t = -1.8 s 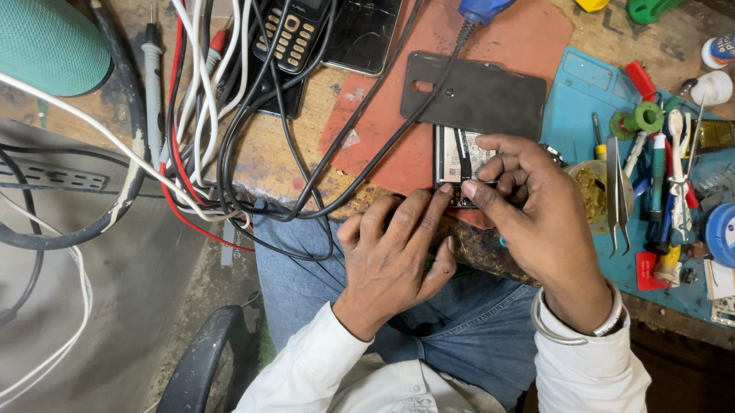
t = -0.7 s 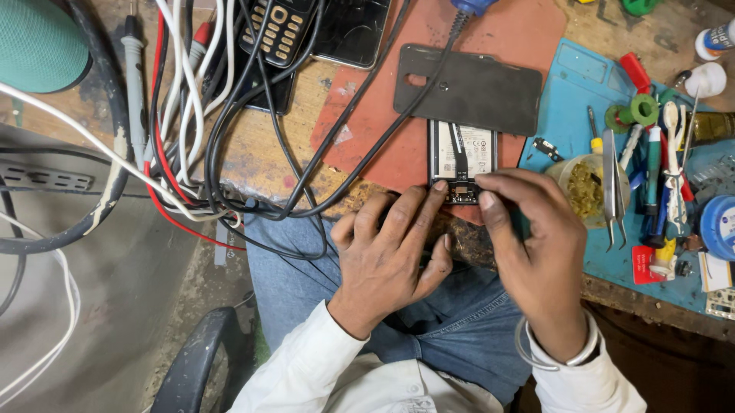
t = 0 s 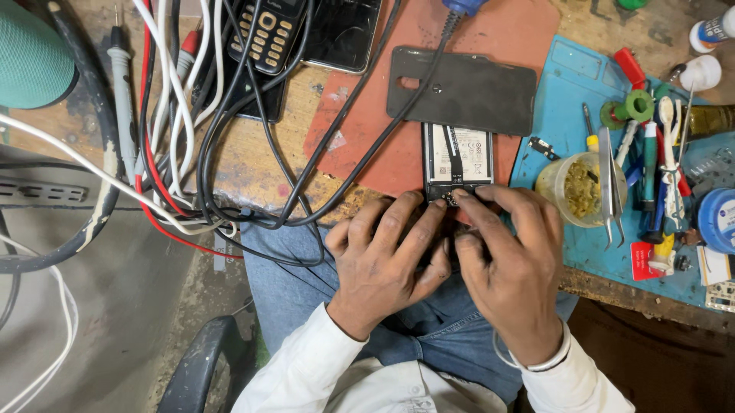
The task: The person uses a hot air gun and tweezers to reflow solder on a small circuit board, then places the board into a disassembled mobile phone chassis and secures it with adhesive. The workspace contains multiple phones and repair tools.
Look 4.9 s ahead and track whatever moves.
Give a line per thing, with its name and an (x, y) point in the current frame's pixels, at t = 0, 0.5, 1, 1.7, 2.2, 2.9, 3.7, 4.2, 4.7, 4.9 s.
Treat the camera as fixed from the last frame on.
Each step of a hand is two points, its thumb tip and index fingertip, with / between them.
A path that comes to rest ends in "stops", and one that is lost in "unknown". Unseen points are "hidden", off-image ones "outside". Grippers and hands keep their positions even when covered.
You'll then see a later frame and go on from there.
small black plastic phone cover piece: (542, 147) (542, 147) (542, 147) (549, 156) (556, 164) (463, 199) (471, 248) (476, 217) (465, 201) (460, 200)
left hand: (445, 240)/(437, 201) (448, 237)/(442, 201) (448, 248)/(441, 210) (449, 251)/(442, 212) (451, 252)/(444, 214) (433, 251)/(425, 221) (460, 270)/(461, 251) (435, 235)/(423, 219) (440, 233)/(436, 213) (440, 234)/(442, 205)
right hand: (470, 232)/(465, 195) (467, 237)/(469, 197) (565, 207)/(608, 154) (567, 159)/(591, 111) (570, 178)/(586, 147) (482, 208)/(482, 183) (489, 279)/(492, 247) (507, 233)/(506, 212) (492, 221)/(489, 196) (493, 225)/(481, 197)

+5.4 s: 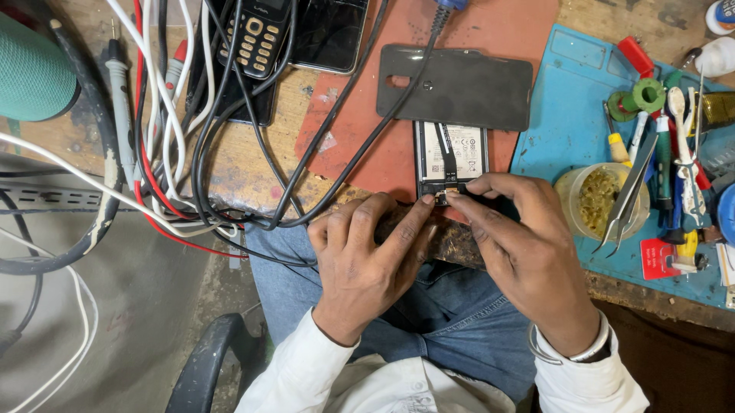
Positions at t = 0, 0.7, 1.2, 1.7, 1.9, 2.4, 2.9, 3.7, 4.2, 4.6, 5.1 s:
clear tub of yellow flux: (602, 201) (602, 201) (602, 201) (602, 201) (602, 201) (602, 201) (602, 201) (608, 203) outside outside outside
curved metal tweezers: (627, 195) (627, 195) (627, 195) (627, 195) (627, 195) (627, 195) (627, 195) (640, 194) outside outside outside
round blue tin: (728, 215) (728, 215) (728, 215) (728, 215) (728, 215) (728, 215) (728, 215) (728, 215) (728, 215) outside outside
left hand: (428, 232)/(425, 196) (425, 228)/(425, 196) (438, 223)/(437, 193) (458, 236)/(443, 195) (464, 240)/(448, 191) (432, 236)/(437, 192) (422, 224)/(443, 198) (423, 233)/(455, 198) (420, 238)/(455, 201) (421, 240)/(459, 203) (423, 243)/(460, 208)
right hand: (476, 228)/(454, 193) (460, 217)/(458, 188) (460, 228)/(458, 193) (464, 248)/(466, 200) (467, 246)/(466, 196) (462, 242)/(462, 193) (466, 244)/(472, 202) (573, 215)/(664, 204) outside outside outside

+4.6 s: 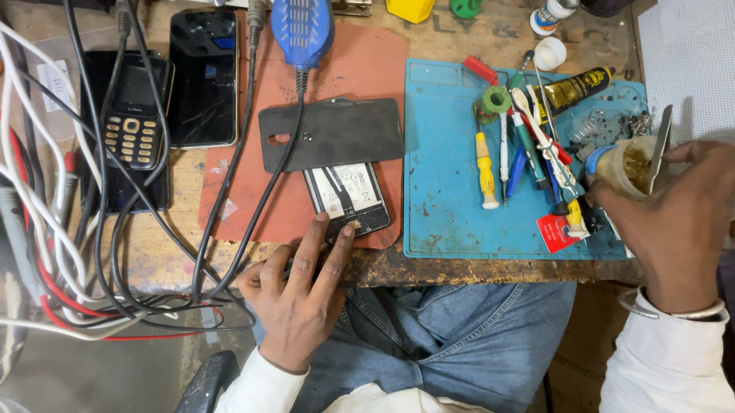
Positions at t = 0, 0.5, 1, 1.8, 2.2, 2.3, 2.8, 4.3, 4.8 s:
clear tub of yellow flux: (634, 168) (656, 7) (619, 30) (614, 39) stops
curved metal tweezers: (660, 149) outside (640, 15) (648, 31) stops
round blue tin: (598, 165) (613, 26) (587, 47) stops
white precision screwdriver with black cap: (504, 151) (504, 151) (504, 151) (504, 151) (514, 150) (519, 160) (597, 159) (522, 145) (524, 139)
left hand: (331, 268)/(345, 228) (331, 272)/(344, 233) (328, 267)/(341, 231) (334, 274)/(345, 232) (327, 270)/(346, 231) (330, 270)/(345, 230) (330, 275)/(344, 233) (324, 267)/(339, 232) (318, 266)/(328, 225)
right hand: (604, 183)/(681, 168) (623, 41)/outside (604, 44)/(664, 10) (501, 164)/(518, 154) (516, 171)/(532, 166) (527, 186)/(542, 179) (574, 195)/(674, 138) (493, 161)/(566, 135) (497, 163)/(562, 134)

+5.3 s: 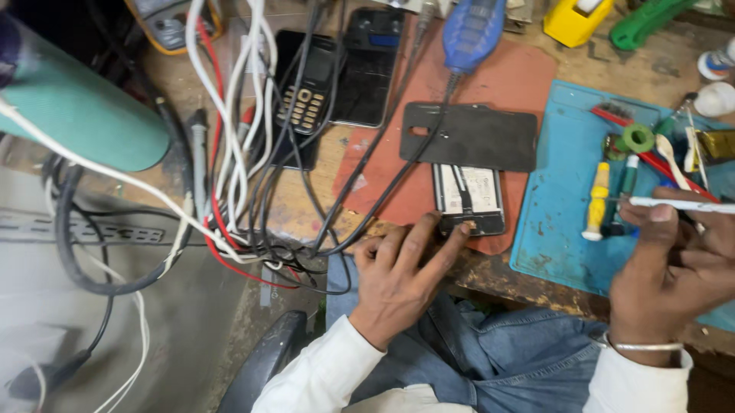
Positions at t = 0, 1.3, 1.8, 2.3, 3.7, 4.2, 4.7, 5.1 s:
white precision screwdriver with black cap: (683, 205) (723, 239) (733, 246) hidden outside (682, 236) (654, 242) (649, 238)
left hand: (440, 257)/(462, 225) (479, 317)/(447, 241) (514, 370)/(475, 303) outside (466, 260)/(459, 245) (482, 303)/(449, 249) (483, 302)/(451, 247) (482, 305)/(462, 247)
right hand: (656, 216)/(672, 208) (664, 246)/outside (675, 259)/outside (678, 296)/outside (694, 268)/outside (635, 247)/outside (611, 247)/(716, 238) (609, 247)/(713, 238)

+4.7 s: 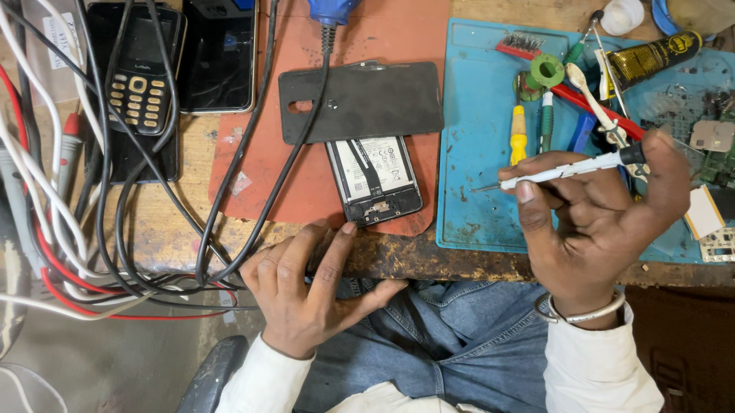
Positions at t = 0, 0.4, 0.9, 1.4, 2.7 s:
white precision screwdriver with black cap: (567, 171) (562, 168) (549, 167) (468, 167) (461, 142)
left hand: (403, 282)/(347, 227) (403, 285)/(361, 224) (403, 283)/(371, 219) (400, 277)/(366, 212) (400, 280)/(365, 217)
right hand: (526, 188)/(633, 151) (524, 188)/(630, 152) (507, 197)/(617, 160) (441, 191)/(531, 143) (444, 176)/(463, 167)

